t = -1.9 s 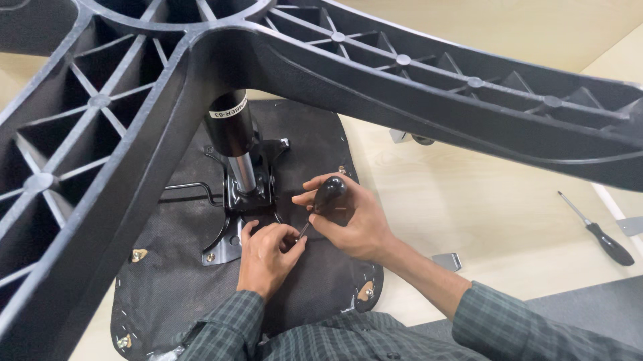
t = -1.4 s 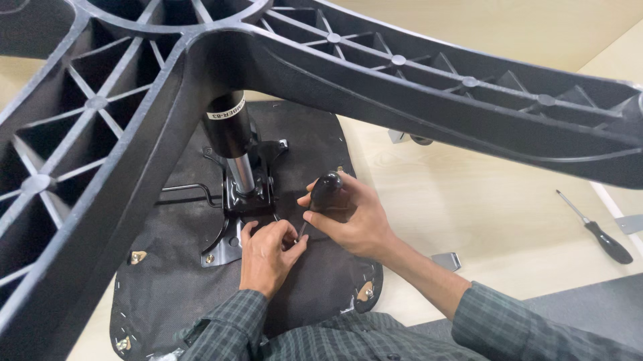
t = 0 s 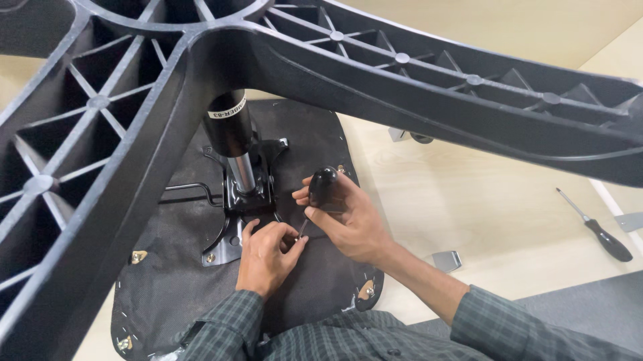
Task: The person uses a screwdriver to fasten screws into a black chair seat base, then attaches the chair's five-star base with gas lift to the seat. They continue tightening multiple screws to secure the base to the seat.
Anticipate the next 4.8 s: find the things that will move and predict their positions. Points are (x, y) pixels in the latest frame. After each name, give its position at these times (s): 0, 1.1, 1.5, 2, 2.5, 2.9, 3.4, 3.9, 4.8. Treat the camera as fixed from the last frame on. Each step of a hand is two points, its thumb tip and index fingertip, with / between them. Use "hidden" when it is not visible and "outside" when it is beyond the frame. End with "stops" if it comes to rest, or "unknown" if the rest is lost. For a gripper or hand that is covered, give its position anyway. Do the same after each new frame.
black-handled screwdriver: (320, 193) (311, 198) (316, 190) (310, 194) (316, 198) (321, 211) (312, 212) (297, 207) (306, 205)
right hand: (310, 211)/(306, 181) (302, 227)/(295, 202) (304, 220)/(307, 197) (301, 221)/(305, 202) (303, 223)/(297, 202) (296, 231)/(298, 216) (288, 230)/(297, 217) (291, 231)/(290, 214) (288, 227)/(297, 217)

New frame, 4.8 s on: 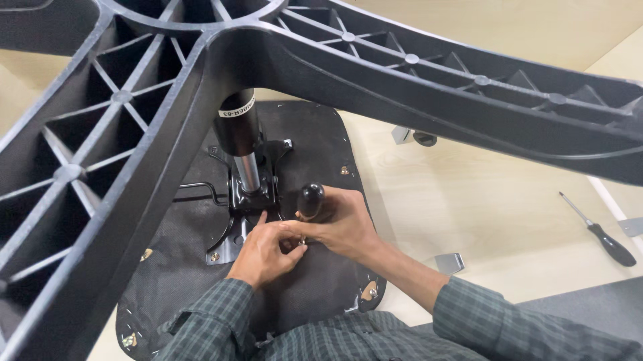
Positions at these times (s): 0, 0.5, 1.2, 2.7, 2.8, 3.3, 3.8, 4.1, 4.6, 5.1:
black-handled screwdriver: (309, 204) (278, 206) (292, 212) (293, 208) (292, 210) (301, 193) (310, 202) (302, 203) (316, 191) (330, 191)
right hand: (291, 226)/(300, 215) (291, 232)/(291, 214) (284, 232)/(295, 216) (292, 230)/(288, 213) (290, 232)/(290, 216) (298, 220)/(292, 203) (293, 227)/(297, 209) (295, 226)/(295, 210) (302, 212)/(299, 196) (315, 206)/(311, 191)

